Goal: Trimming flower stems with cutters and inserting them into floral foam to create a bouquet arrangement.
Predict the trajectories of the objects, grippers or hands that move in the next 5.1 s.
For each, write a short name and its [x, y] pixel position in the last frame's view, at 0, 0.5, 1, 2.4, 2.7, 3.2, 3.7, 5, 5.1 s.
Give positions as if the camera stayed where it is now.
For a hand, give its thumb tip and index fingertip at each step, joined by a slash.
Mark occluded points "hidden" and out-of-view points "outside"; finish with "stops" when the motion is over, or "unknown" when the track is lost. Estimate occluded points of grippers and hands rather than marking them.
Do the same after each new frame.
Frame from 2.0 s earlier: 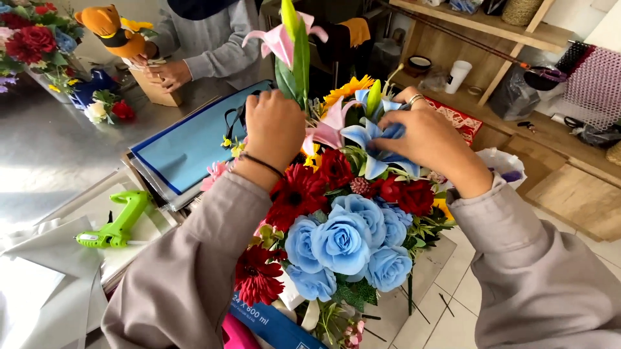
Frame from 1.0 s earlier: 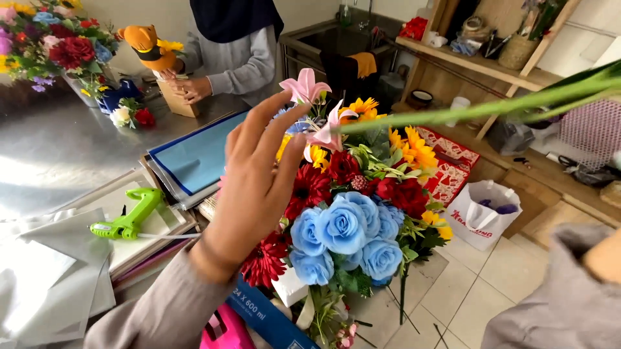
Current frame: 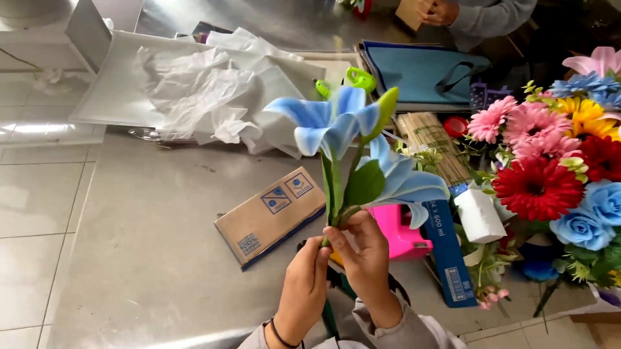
blue lily stem with bud and leaves: [344, 165] [375, 182] [353, 189] [320, 196] [324, 213] [332, 217] [372, 182] [320, 173] [316, 173]
left hand: [328, 250]/[336, 251] [330, 258]/[343, 251] [358, 253]/[362, 247] [336, 253]/[336, 265] [344, 259]/[329, 278] [344, 268]/[333, 284] [347, 248]/[346, 220] [315, 235]/[308, 201] [310, 235]/[301, 205]
right hand: [331, 232]/[338, 229] [375, 242]/[388, 208] [411, 265]/[456, 237] [366, 257]/[383, 240] [373, 266]/[386, 250] [371, 270]/[381, 251] [386, 233]/[406, 233] [349, 277]/[361, 249] [346, 280]/[360, 251]

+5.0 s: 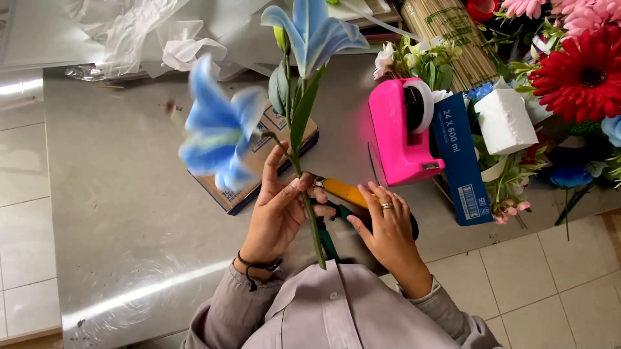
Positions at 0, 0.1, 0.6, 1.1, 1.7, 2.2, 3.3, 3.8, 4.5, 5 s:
blue lily stem with bud and leaves: [294, 107] [291, 106] [284, 106] [307, 112] [369, 134] [297, 111] [315, 125] [303, 138] [266, 114] [208, 185]
green-handled wire cutters: [332, 218] [332, 218] [332, 218] [365, 213] [351, 232] [333, 229] [348, 235] [334, 216] [321, 231] [326, 231]
left hand: [298, 184]/[286, 143] [294, 183]/[279, 149] [281, 186]/[269, 169] [274, 197]/[268, 188] [282, 219]/[285, 203] [263, 196]/[264, 164] [290, 212]/[289, 179] [285, 207]/[266, 164] [276, 201]/[288, 192] [294, 214]/[305, 212]
right hand: [347, 218]/[359, 186] [345, 221]/[358, 189] [327, 275]/[342, 215] [376, 266]/[367, 201] [375, 287]/[352, 212] [357, 277]/[345, 216] [349, 250]/[361, 197] [346, 254]/[342, 200] [331, 259]/[333, 213] [351, 229]/[377, 219]

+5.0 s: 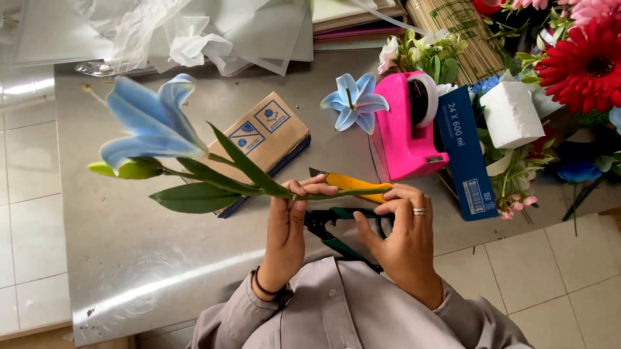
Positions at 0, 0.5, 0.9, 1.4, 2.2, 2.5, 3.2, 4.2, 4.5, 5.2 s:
blue lily stem with bud and leaves: [213, 170] [283, 181] [281, 220] [264, 231] [268, 213] [284, 224] [285, 271] [278, 294] [288, 292] [300, 285]
yellow utility knife: [357, 186] [357, 186] [357, 186] [362, 164] [343, 224] [341, 248] [350, 264] [344, 296] [349, 291] [352, 275]
left hand: [298, 200]/[308, 198] [349, 250]/[339, 234] [301, 226]/[290, 227] [268, 231]/[275, 226] [268, 211]/[278, 208] [288, 227]/[280, 235] [308, 276]/[310, 267] [324, 334]/[280, 320] [330, 320]/[293, 310] [331, 304]/[306, 303]
right hand: [355, 217]/[380, 207] [379, 200]/[359, 185] [374, 185]/[376, 160] [360, 176]/[355, 148] [353, 228]/[337, 218] [339, 264]/[331, 239] [331, 264]/[348, 256] [331, 298]/[336, 289] [340, 287]/[341, 281] [338, 266]/[349, 271]

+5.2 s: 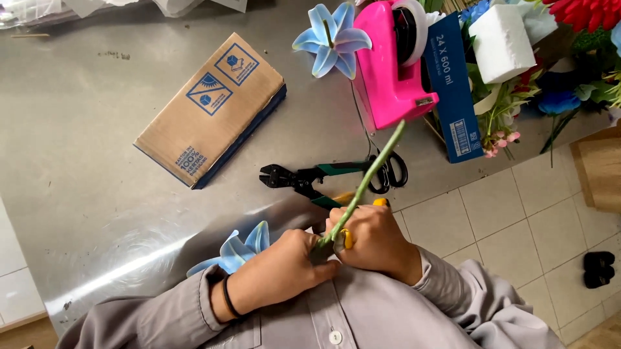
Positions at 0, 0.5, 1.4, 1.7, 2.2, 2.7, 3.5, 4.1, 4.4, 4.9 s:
blue lily stem with bud and leaves: [296, 254] [283, 277] [279, 288] [277, 290] [301, 245] [307, 238] [287, 266] [281, 256] [285, 273] [277, 291]
yellow utility knife: [347, 237] [340, 259] [343, 268] [342, 270] [350, 237] [359, 229] [344, 247] [338, 236] [347, 254] [342, 268]
left hand: [330, 268]/[305, 272] [329, 296]/[288, 295] [328, 312]/[273, 310] [325, 314]/[277, 315] [329, 259]/[295, 264] [335, 253]/[307, 254] [319, 288]/[278, 282] [309, 275]/[279, 269] [321, 296]/[277, 294] [321, 312]/[267, 314]
right hand: [332, 229]/[344, 233] [327, 263]/[337, 252] [336, 261]/[334, 262] [335, 259]/[335, 262] [333, 245]/[357, 244] [342, 235]/[362, 236] [338, 251]/[334, 238] [332, 244]/[332, 234] [338, 263]/[340, 246] [335, 277]/[331, 260]

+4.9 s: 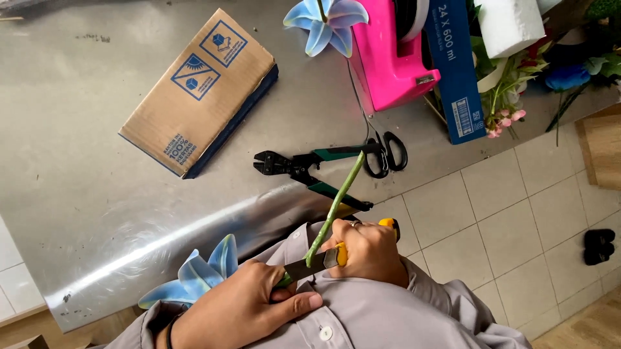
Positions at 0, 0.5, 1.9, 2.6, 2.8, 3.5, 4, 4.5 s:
blue lily stem with bud and leaves: [277, 279] [293, 252] [286, 237] [264, 299] [265, 297] [265, 287] [267, 232] [276, 201]
yellow utility knife: [343, 253] [354, 240] [385, 272] [335, 297] [324, 296] [331, 279] [362, 236] [346, 190]
left hand: [322, 299]/[267, 302] [331, 269]/[288, 278] [331, 267]/[302, 256] [296, 323]/[256, 319] [288, 323]/[253, 324] [297, 307]/[256, 310] [301, 249]/[264, 247] [302, 183]/[294, 200]
right hand: [336, 262]/[332, 245] [341, 254]/[365, 246] [338, 269]/[360, 288] [313, 308]/[350, 306] [306, 302]/[330, 318] [316, 283]/[347, 295] [336, 223]/[370, 243] [317, 197]/[327, 195]

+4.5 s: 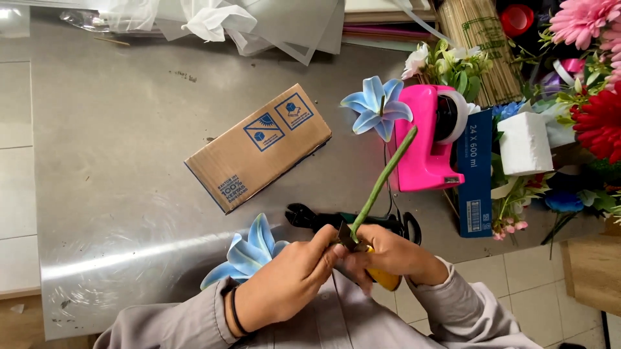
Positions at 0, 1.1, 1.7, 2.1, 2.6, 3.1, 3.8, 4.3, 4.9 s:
blue lily stem with bud and leaves: [310, 257] [320, 260] [299, 230] [267, 239] [288, 295] [274, 259] [246, 223] [273, 239] [267, 244]
yellow utility knife: [371, 260] [379, 214] [347, 182] [390, 188] [377, 208] [385, 207] [385, 207] [385, 207] [394, 206]
left hand: [339, 247]/[326, 259] [338, 225]/[342, 238] [315, 192]/[317, 225] [286, 183]/[285, 202] [331, 246]/[315, 276] [340, 268]/[326, 274] [333, 231]/[340, 219] [329, 230]/[325, 239] [315, 232]/[313, 247]
right hand: [347, 262]/[352, 260] [364, 203]/[367, 217] [328, 175]/[339, 185] [355, 187]/[372, 188] [367, 243]/[362, 210] [370, 247]/[354, 233] [461, 234]/[467, 233] [427, 229]/[428, 216] [380, 200]/[382, 192]

